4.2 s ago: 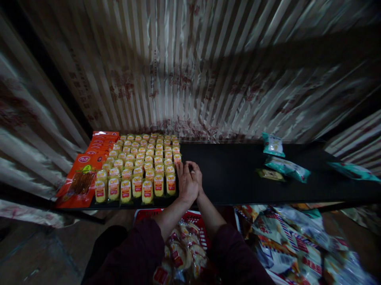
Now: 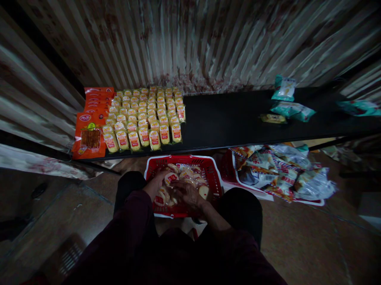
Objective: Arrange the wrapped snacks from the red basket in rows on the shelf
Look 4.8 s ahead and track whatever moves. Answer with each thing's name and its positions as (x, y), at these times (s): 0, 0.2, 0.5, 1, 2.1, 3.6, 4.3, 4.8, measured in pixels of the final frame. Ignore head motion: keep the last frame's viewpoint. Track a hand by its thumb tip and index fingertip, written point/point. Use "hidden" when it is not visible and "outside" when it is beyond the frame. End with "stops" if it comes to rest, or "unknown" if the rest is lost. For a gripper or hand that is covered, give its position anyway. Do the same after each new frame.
yellow wrapped cake with red label: hidden hidden (174, 167) (171, 174) (188, 178) (193, 162) stops
right hand: (174, 192)/(169, 188) (176, 191)/(171, 192) (183, 185)/(180, 187) (189, 179)/(187, 179) (196, 170)/(194, 175) (199, 169)/(198, 162) stops

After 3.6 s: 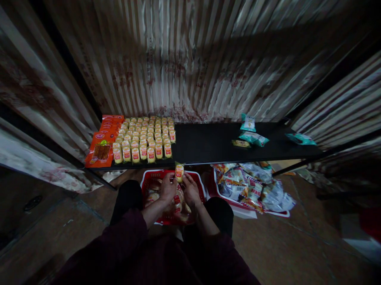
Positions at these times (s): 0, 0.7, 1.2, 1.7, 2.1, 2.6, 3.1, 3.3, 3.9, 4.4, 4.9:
yellow wrapped cake with red label: (179, 172) (178, 168) (177, 169) (179, 166) (183, 159) (184, 154) (181, 145) (179, 142) (175, 140) stops
left hand: (175, 179)/(176, 175) (182, 174)/(179, 172) unknown
right hand: (182, 176)/(183, 172) (183, 177)/(183, 172) (184, 176)/(182, 171) (185, 172)/(183, 168) (186, 166)/(185, 162) (185, 158)/(184, 157) (182, 149)/(181, 147) (181, 146)/(180, 145) (179, 145)/(178, 144) stops

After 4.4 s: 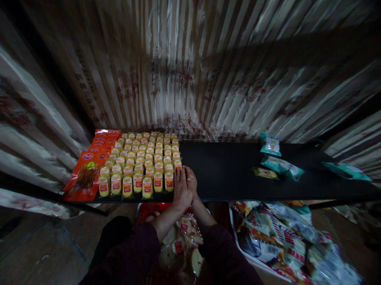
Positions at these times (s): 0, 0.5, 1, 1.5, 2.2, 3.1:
left hand: (191, 179)/(189, 168) (188, 181)/(183, 170) (188, 188)/(187, 178) (179, 203)/(183, 191) (169, 213)/(173, 195) (169, 208)/(173, 190)
right hand: (182, 174)/(180, 168) (183, 175)/(180, 169) (186, 179)/(186, 171) (184, 189)/(180, 183) (174, 188)/(172, 182) (173, 184)/(172, 177)

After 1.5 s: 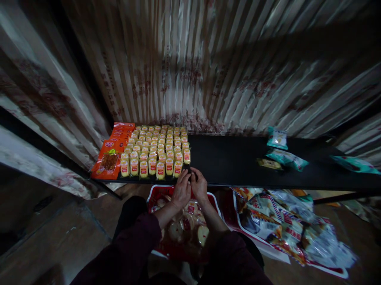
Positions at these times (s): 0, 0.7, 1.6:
left hand: (189, 183)/(192, 174) (180, 192)/(183, 178) (179, 189)/(183, 174)
right hand: (193, 173)/(189, 169) (184, 172)/(182, 168) (183, 169)/(182, 164)

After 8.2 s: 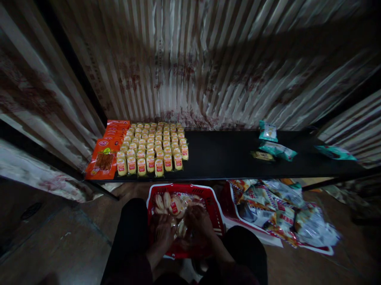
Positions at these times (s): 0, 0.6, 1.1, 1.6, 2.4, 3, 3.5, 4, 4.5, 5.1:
left hand: (172, 228)/(173, 217) (171, 205)/(176, 198) (169, 143)/(166, 135) (168, 141)/(164, 136) (169, 136)/(166, 131) (166, 133)/(163, 129) (164, 132)/(161, 128) (153, 130)/(151, 126) (143, 133)/(141, 128) (145, 140)/(143, 135)
right hand: (191, 211)/(190, 208) (197, 198)/(194, 197) (178, 142)/(181, 134) (175, 139)/(177, 135) (174, 136)/(176, 130) (190, 130)/(189, 129) unknown

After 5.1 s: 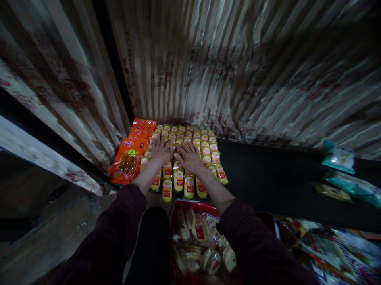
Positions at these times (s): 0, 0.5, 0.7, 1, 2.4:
left hand: (174, 147)/(171, 140) (173, 146)/(170, 136) (166, 148)/(164, 138) (170, 150)/(171, 141) (193, 193)/(199, 179)
right hand: (175, 155)/(177, 147) (190, 162)/(187, 152) (200, 169)/(195, 158) (210, 180)/(203, 169) (214, 181)/(218, 170)

